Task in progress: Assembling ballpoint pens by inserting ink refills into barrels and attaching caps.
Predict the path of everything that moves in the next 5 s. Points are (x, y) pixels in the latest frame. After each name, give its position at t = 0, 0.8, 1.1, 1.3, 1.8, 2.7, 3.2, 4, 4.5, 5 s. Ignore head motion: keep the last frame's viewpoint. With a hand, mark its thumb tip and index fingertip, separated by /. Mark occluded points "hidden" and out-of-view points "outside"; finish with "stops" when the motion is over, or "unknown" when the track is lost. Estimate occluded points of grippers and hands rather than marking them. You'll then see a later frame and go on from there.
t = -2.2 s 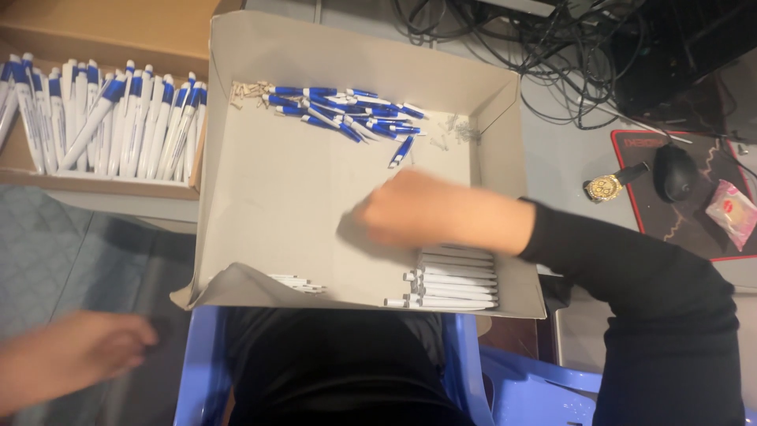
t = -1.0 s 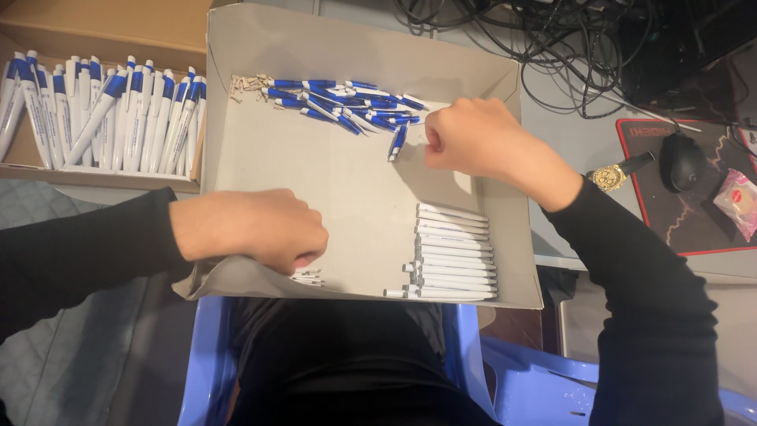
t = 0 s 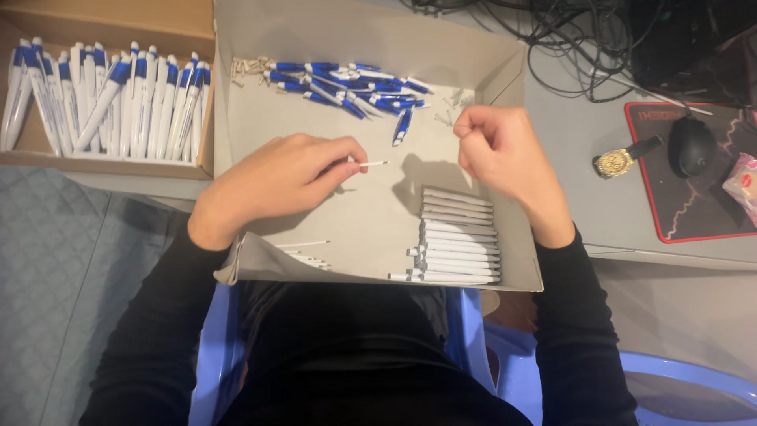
thin white ink refill: (354, 166) (362, 178) (364, 184) (367, 186) (371, 194) (363, 190) (364, 197) (367, 179) (373, 188) (378, 167)
small metal spring: hidden (417, 169) (408, 176) (407, 178) (398, 190) (386, 191) (385, 201) (391, 180) hidden hidden
white pen barrel: (458, 193) hidden hidden hidden hidden hidden hidden (435, 189) (420, 196) (421, 182)
left hand: (354, 166)/(359, 175) (360, 184)/(371, 184) (360, 190)/(370, 183) (365, 195)/(373, 192) (369, 202)/(376, 196) (362, 194)/(371, 191) (361, 197)/(360, 203) (360, 180)/(364, 185) (363, 189)/(368, 189) (354, 188)/(388, 143)
right hand: (470, 140)/(462, 155) (431, 169)/(425, 166) (422, 175)/(417, 172) (419, 179)/(417, 174) (410, 193)/(407, 187) (435, 200)/(430, 191) (442, 197)/(437, 194) (424, 193)/(416, 181) (409, 199)/(403, 191) (412, 182)/(399, 175)

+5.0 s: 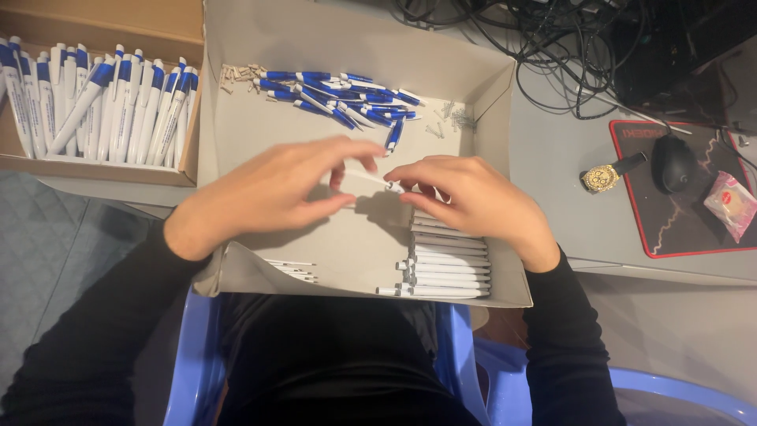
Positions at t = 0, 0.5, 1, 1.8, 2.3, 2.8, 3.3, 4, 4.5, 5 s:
white pen barrel: (414, 194) (408, 191) (408, 199) (403, 205) (401, 204) (405, 206) (405, 206) (404, 202) stops
left hand: (346, 199)/(382, 154) (278, 151)/(277, 145) (252, 95)/(257, 101) (249, 86)/(260, 81) (381, 159)/(380, 159) (401, 182)/(399, 189) (402, 181)/(386, 186) (398, 193)/(413, 186) (338, 113)/(342, 117) (330, 119)/(332, 115)
right hand: (405, 194)/(392, 187) (413, 189)/(407, 183) (413, 200)/(407, 190) (410, 206)/(406, 198) (407, 204)/(400, 197) (411, 203)/(407, 200) (412, 204)/(413, 203) (419, 202)/(399, 183) (415, 194)/(414, 196) (412, 196)/(407, 194)

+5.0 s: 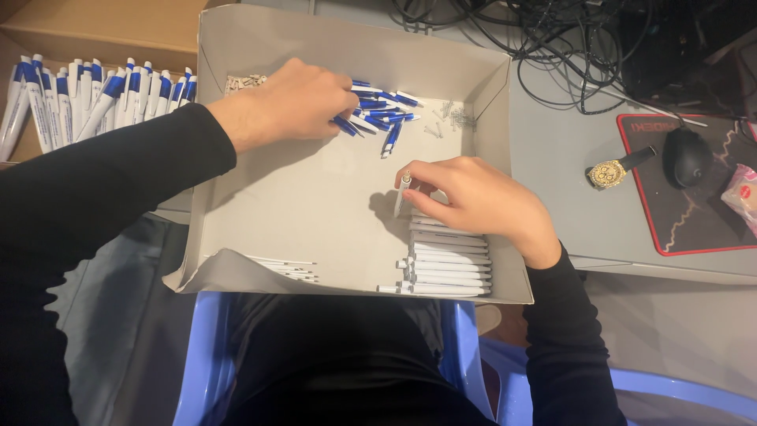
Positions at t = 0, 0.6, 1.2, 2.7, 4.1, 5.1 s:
white pen barrel: (401, 195) (418, 180) (418, 185) (432, 187) (384, 190) (387, 191)
blue pen cap with white clip: hidden (344, 112) (373, 160) (382, 186) (324, 190) hidden
left hand: (331, 121)/(334, 117) (347, 121)/(354, 112) (362, 164)/(364, 153) (398, 196)/(398, 185) (342, 204)/(338, 186) (343, 195)/(341, 201)
right hand: (409, 193)/(406, 192) (420, 183)/(425, 185) (411, 187)/(420, 188) (410, 189)/(406, 187) (426, 195)/(412, 193) (423, 202)/(411, 191)

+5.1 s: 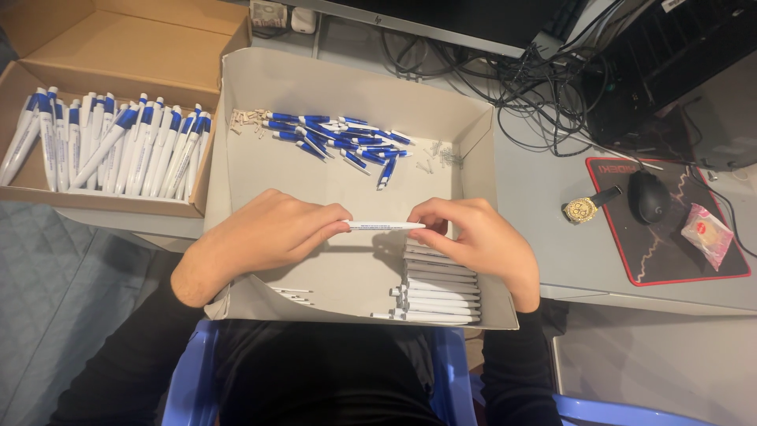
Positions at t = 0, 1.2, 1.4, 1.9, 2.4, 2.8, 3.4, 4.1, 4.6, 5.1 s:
left hand: (342, 228)/(339, 233) (345, 238)/(343, 233) (345, 236)/(346, 234) (343, 233)/(342, 238) (343, 230)/(343, 237) (344, 243)/(344, 235) (343, 241)/(348, 232) (343, 235)/(348, 235) (346, 243)/(349, 234) (342, 244)/(351, 231)
right hand: (417, 236)/(406, 225) (414, 229)/(410, 241) (414, 239)/(406, 233) (417, 239)/(410, 229) (417, 239)/(408, 232) (416, 237)/(407, 235) (415, 233)/(407, 240) (416, 242)/(406, 232) (417, 239)/(408, 237) (412, 236)/(405, 240)

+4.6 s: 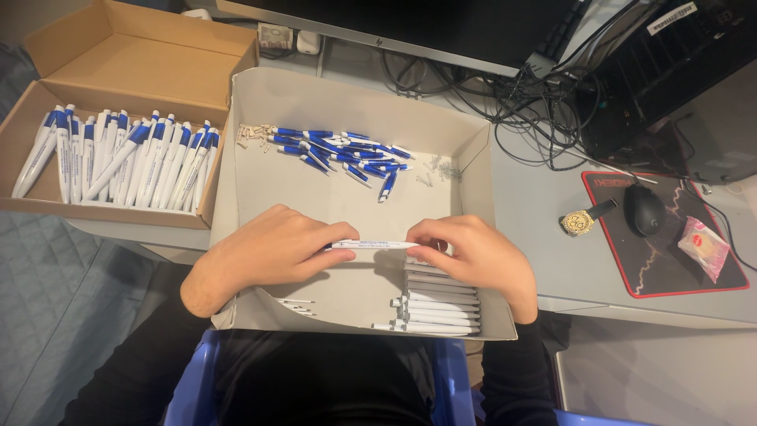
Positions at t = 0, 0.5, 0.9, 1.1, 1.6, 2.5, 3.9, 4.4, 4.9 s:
left hand: (347, 254)/(351, 245) (343, 254)/(353, 242) (346, 251)/(352, 245) (345, 248)/(351, 246) (345, 244)/(347, 249) (347, 251)/(348, 248) (346, 251)/(352, 246) (346, 247)/(339, 252) (349, 252)/(337, 254)
right hand: (417, 250)/(408, 248) (412, 247)/(405, 251) (412, 245)/(407, 255) (414, 251)/(406, 251) (415, 250)/(406, 250) (412, 242)/(416, 264) (412, 248)/(411, 262) (412, 252)/(406, 259) (411, 250)/(405, 261)

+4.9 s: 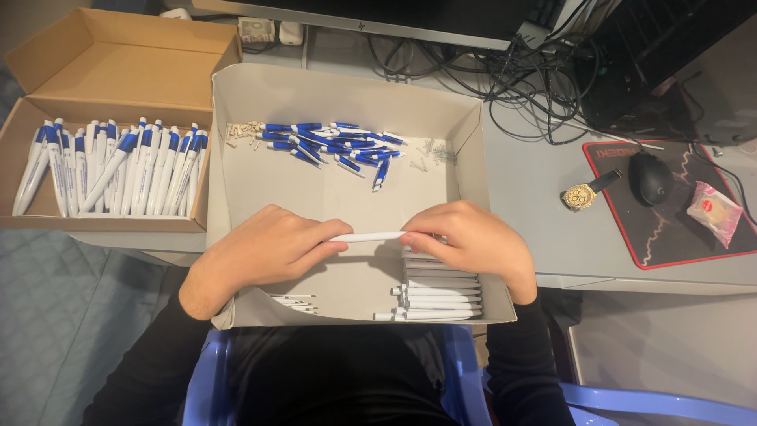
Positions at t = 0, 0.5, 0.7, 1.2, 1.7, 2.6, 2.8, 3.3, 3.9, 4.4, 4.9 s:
white pen barrel: (371, 237) (372, 239) (373, 223) (377, 221) (323, 219) hidden hidden hidden hidden hidden hidden
blue pen cap with white clip: hidden hidden (319, 223) (325, 222) (269, 180) hidden hidden hidden hidden hidden hidden
left hand: (343, 244)/(333, 248) (343, 245)/(330, 251) (336, 239)/(345, 216) (332, 230)/(345, 218) (292, 204)/(296, 178) (157, 149)/(141, 122) (165, 149)/(145, 124) (277, 234)/(265, 231) (268, 303)/(275, 296) (271, 302)/(272, 299) (280, 286)/(273, 288)
right hand: (406, 238)/(401, 249) (404, 240)/(403, 249) (408, 226)/(407, 241) (412, 224)/(405, 234) (409, 240)/(409, 247) (411, 237)/(449, 252) (420, 237)/(427, 246) (430, 247)/(439, 248) (427, 246)/(433, 243) (418, 235)/(422, 230) (427, 169)/(426, 161)

